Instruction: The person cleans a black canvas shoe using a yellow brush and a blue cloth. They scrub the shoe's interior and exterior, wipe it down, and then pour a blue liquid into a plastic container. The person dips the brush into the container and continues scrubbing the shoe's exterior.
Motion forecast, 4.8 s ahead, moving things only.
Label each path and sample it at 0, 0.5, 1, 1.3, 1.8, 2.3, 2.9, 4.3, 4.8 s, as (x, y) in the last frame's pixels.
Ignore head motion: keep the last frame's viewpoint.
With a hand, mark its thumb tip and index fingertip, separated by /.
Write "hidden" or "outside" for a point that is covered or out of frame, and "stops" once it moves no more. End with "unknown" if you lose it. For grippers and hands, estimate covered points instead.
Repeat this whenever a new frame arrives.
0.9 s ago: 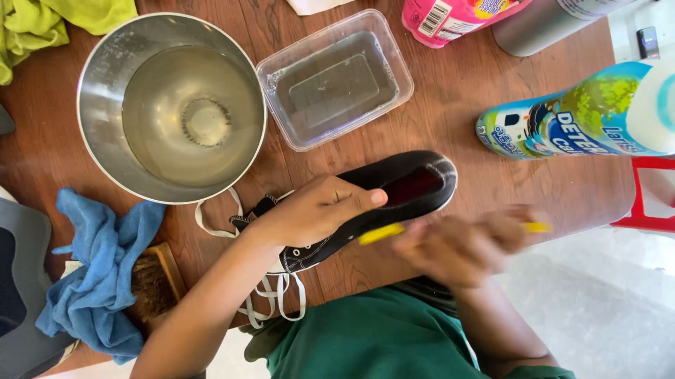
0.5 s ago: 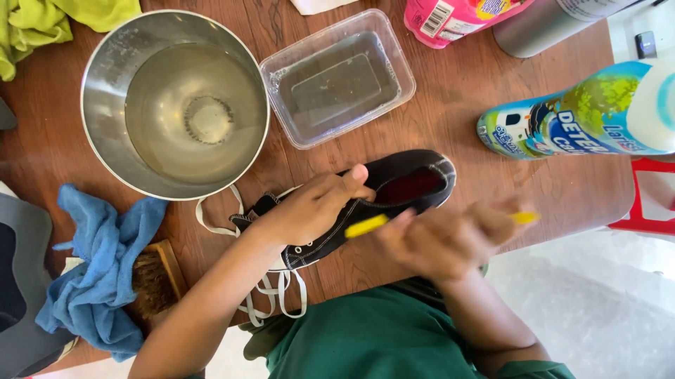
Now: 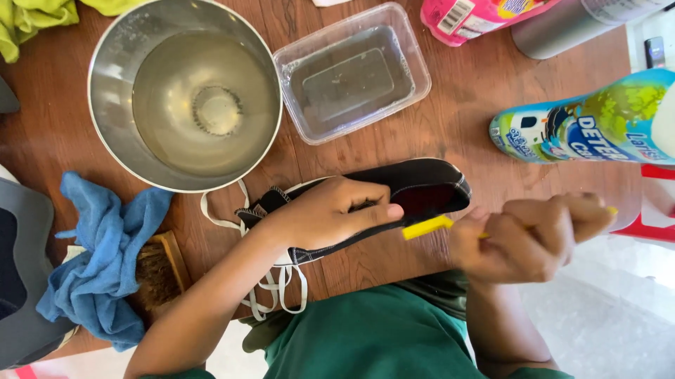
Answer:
black canvas shoe with white laces: (359, 213) (355, 214) (351, 217) (349, 218) (348, 217) (351, 223) (341, 220) stops
yellow brush: (508, 221) (473, 207) (411, 230) (409, 226) (445, 202) (429, 221) (415, 210) (429, 194) (388, 220)
left hand: (399, 205)/(359, 222) (385, 189)/(363, 209) (385, 189)/(366, 204) (384, 187)/(364, 205) (381, 181)/(366, 203) (353, 212)/(364, 212) (342, 212)/(355, 221) (337, 201)/(350, 211) (337, 203)/(350, 211)
right hand: (484, 210)/(485, 227) (413, 204)/(415, 231) (390, 218)/(393, 244) (394, 208)/(393, 234) (409, 194)/(417, 202) (391, 203)/(405, 238) (382, 202)/(390, 224) (388, 190)/(413, 199) (354, 208)/(365, 233)

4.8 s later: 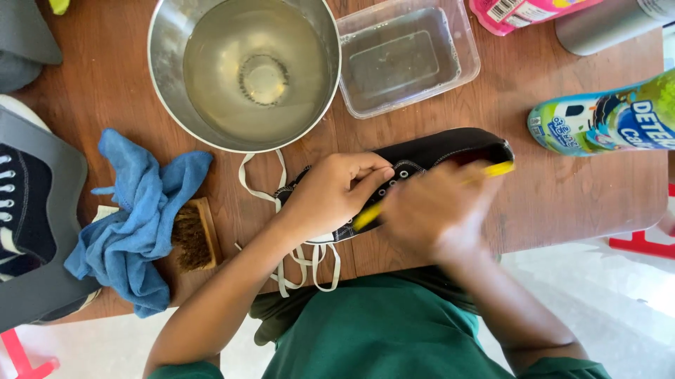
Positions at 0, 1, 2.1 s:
black canvas shoe with white laces: (392, 185) (401, 182) (406, 170)
yellow brush: (435, 193) (545, 171) (475, 74)
left hand: (387, 171)/(399, 180) (407, 210)/(406, 176) (425, 198)/(409, 155)
right hand: (400, 179)/(409, 206) (543, 174)/(526, 156) (476, 80)/(471, 58)

